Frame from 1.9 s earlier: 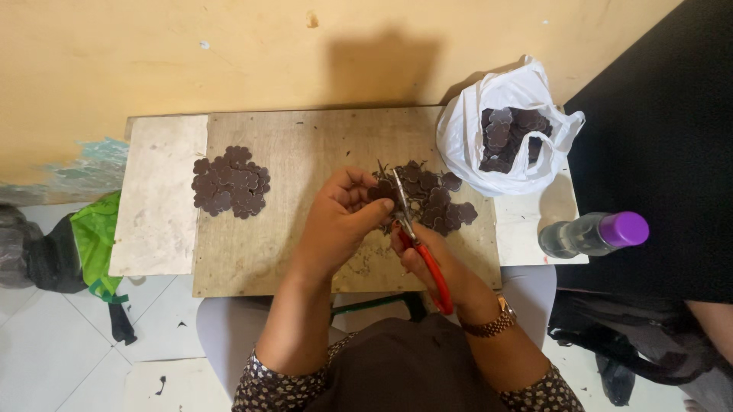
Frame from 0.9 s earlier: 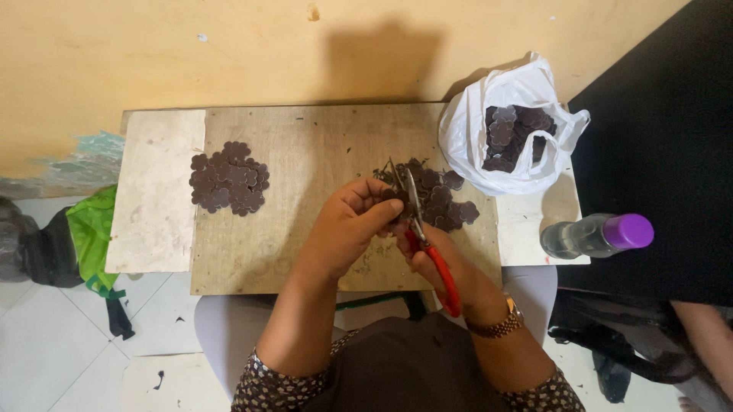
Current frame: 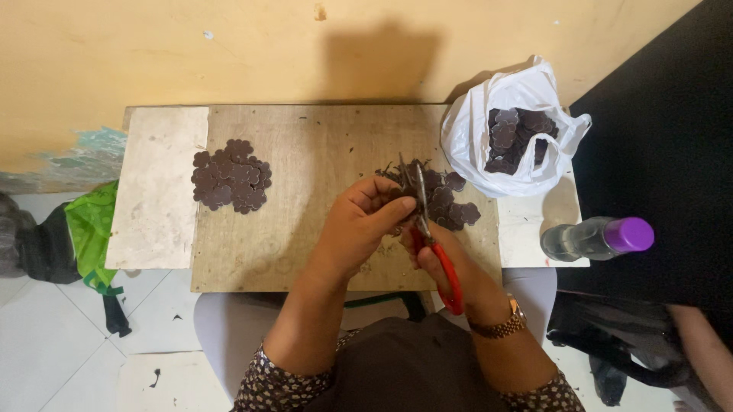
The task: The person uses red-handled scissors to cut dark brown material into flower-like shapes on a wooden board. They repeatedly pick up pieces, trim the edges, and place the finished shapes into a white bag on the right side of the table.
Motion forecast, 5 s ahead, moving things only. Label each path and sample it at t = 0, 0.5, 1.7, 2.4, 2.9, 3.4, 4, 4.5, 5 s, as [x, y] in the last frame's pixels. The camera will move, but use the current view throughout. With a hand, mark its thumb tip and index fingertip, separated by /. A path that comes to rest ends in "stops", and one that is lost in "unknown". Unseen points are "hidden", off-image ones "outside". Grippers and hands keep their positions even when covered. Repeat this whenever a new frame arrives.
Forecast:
red-handled scissors: [427, 236] [428, 241] [428, 224] [388, 195] [368, 160] [380, 159] [384, 163] [388, 173] [412, 177]
dark brown flower cutout: [404, 200] [408, 207] [416, 196] [373, 165] [347, 122] [362, 117] [363, 125] stops
left hand: [406, 203]/[405, 197] [406, 207]/[408, 208] [417, 192]/[414, 197] [368, 169]/[371, 169] [341, 122]/[345, 122] [357, 118]/[358, 113] [359, 124]/[358, 117] [356, 127]/[356, 125] [362, 139]/[367, 126]
right hand: [424, 254]/[406, 246] [434, 261]/[400, 247] [422, 235]/[403, 226] [389, 208]/[370, 207] [356, 177]/[347, 176] [366, 171]/[358, 167] [371, 174]/[369, 181] [377, 183]/[374, 191] [395, 179]/[391, 190]

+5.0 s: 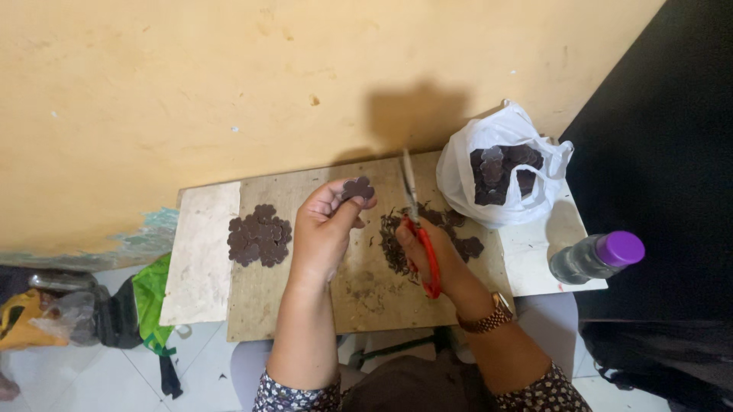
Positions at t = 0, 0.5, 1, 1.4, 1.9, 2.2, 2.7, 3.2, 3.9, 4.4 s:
red-handled scissors: [417, 227] [442, 256] [453, 253] [464, 253] [486, 265] [485, 268] [489, 276] [481, 272] [466, 253] [481, 226]
dark brown flower cutout: [359, 189] [383, 229] [338, 254] [267, 243] hidden hidden hidden hidden hidden hidden
left hand: [359, 198]/[363, 185] [379, 231]/[384, 226] [339, 241]/[337, 242] [285, 238]/[239, 236] [385, 314]/[344, 263] [436, 290]/[394, 241] [443, 272]/[436, 247] [438, 255]/[428, 237] [430, 240]/[426, 239] [414, 223]/[421, 230]
right hand: [399, 231]/[399, 241] [418, 262]/[432, 269] [431, 257]/[439, 259] [441, 257]/[446, 262] [469, 265]/[467, 277] [468, 266]/[465, 279] [465, 272]/[465, 278] [458, 268]/[461, 273] [463, 255]/[474, 244] [455, 231]/[458, 232]

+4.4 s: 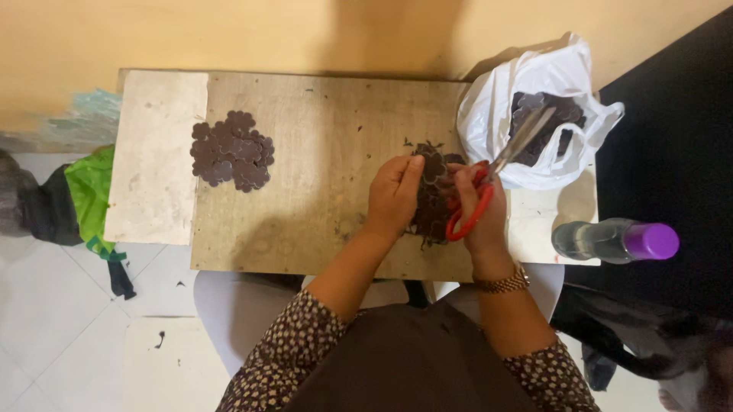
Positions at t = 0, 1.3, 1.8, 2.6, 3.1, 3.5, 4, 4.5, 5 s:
red-handled scissors: [490, 175] [539, 186] [453, 231] [450, 234] [448, 231] [444, 230] [440, 226] stops
dark brown flower cutout: [447, 181] [447, 184] [426, 160] [425, 176] [420, 174] [416, 172] [411, 169] stops
left hand: [418, 160]/[423, 168] [436, 187]/[435, 179] [419, 168]/[415, 161] [424, 185]/[413, 182] [421, 180]/[409, 182] [421, 182]/[407, 179] [417, 178]/[402, 178] [412, 178]/[399, 177] [409, 182]/[395, 179]
right hand: [460, 176]/[463, 178] [474, 191]/[498, 191] [424, 240]/[427, 223] [431, 248]/[424, 239] [437, 242]/[425, 244] [425, 247]/[422, 238] [427, 238]/[424, 243] stops

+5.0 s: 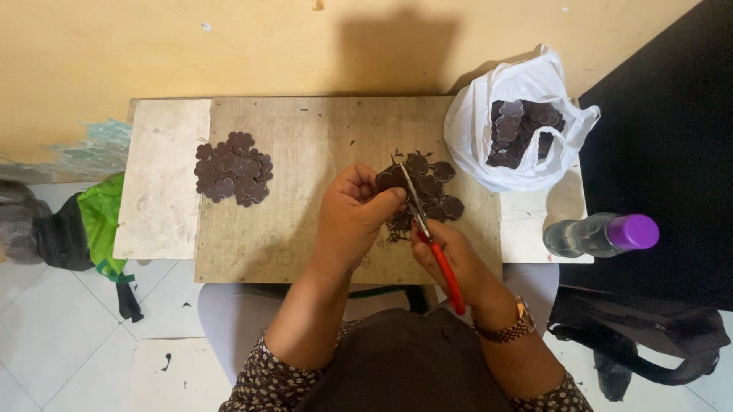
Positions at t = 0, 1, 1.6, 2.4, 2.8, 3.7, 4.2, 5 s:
red-handled scissors: [428, 235] [432, 235] [447, 220] [461, 225] [462, 228] [465, 237] stops
dark brown flower cutout: [394, 181] [403, 185] [424, 166] [443, 181] [440, 186] [441, 196] [438, 195] [452, 200]
left hand: [397, 191]/[384, 189] [408, 193]/[396, 186] [424, 177]/[419, 166] [445, 178]/[444, 179] [442, 184]/[441, 186] [440, 195]/[440, 193] [440, 195]/[439, 192] [449, 199]/[447, 199]
right hand: [414, 247]/[417, 252] [421, 251]/[415, 246] [440, 233]/[423, 232] [459, 240]/[424, 230] [456, 252]/[428, 230] [455, 253]/[435, 235] [457, 258]/[436, 236] [462, 253]/[437, 243]

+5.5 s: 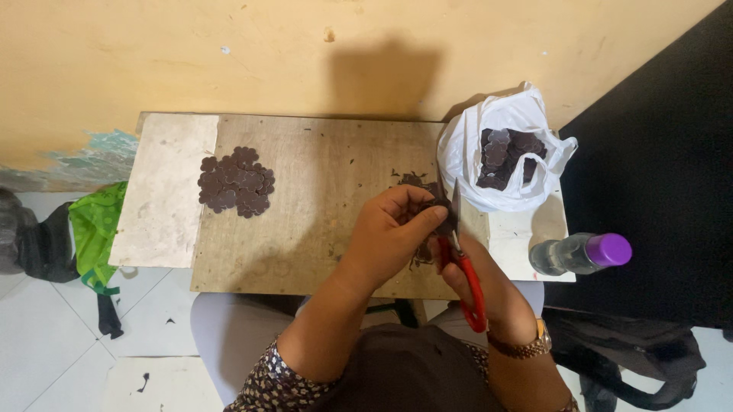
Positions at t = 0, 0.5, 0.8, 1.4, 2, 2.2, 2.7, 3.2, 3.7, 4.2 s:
red-handled scissors: [457, 250] [456, 248] [456, 248] [452, 249] [447, 251] [444, 251] [444, 253] [444, 250] [438, 252] [441, 257]
dark brown flower cutout: [436, 213] [436, 214] [432, 213] [423, 212] [420, 214] [421, 217] [413, 217] [411, 212] [410, 216] [407, 218]
left hand: [441, 212]/[440, 208] [439, 209]/[439, 205] [436, 209]/[436, 205] [429, 207]/[431, 207] [425, 207]/[425, 209] [425, 210]/[426, 211] [420, 213]/[422, 213] [417, 207]/[418, 209] [416, 211]/[416, 216] [416, 214]/[416, 217]
right hand: [448, 267]/[431, 235] [449, 258]/[431, 255] [450, 257]/[433, 257] [445, 256]/[432, 262] [436, 256]/[429, 265] [437, 263]/[425, 263] [435, 264]/[434, 269] [432, 257]/[431, 268] [431, 268]/[423, 267] [431, 265]/[431, 272]

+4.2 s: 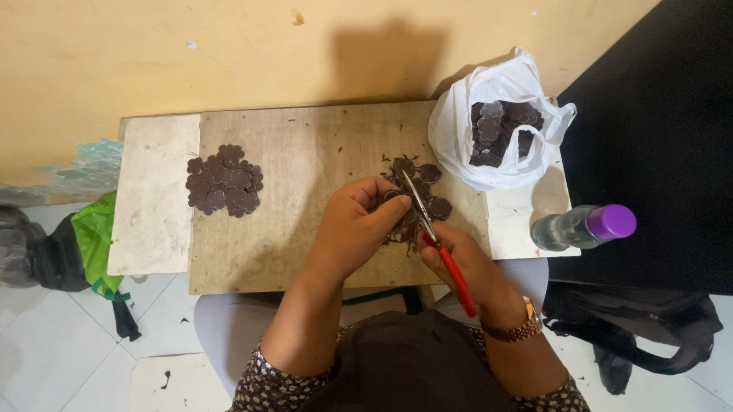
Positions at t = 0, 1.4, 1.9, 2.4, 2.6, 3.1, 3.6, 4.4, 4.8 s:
red-handled scissors: [435, 241] [432, 235] [431, 233] [428, 229] [429, 230] [431, 227] [426, 231] [427, 237] [424, 238]
dark brown flower cutout: [396, 204] [393, 191] [391, 188] [396, 183] [395, 183] [403, 179] [396, 181] [392, 185] [391, 186]
left hand: [405, 199]/[405, 203] [403, 195]/[402, 191] [401, 193]/[402, 188] [402, 189]/[401, 184] [402, 188]/[401, 185] [403, 191]/[407, 190] [401, 191]/[404, 195] [395, 195]/[399, 198] [397, 200]/[401, 201]
right hand: [425, 250]/[426, 257] [419, 246]/[423, 252] [418, 240]/[421, 251] [415, 241]/[412, 245] [416, 239]/[415, 246] [420, 235]/[413, 243] [414, 243]/[411, 247] [415, 247]/[417, 253] [415, 252]/[415, 255]

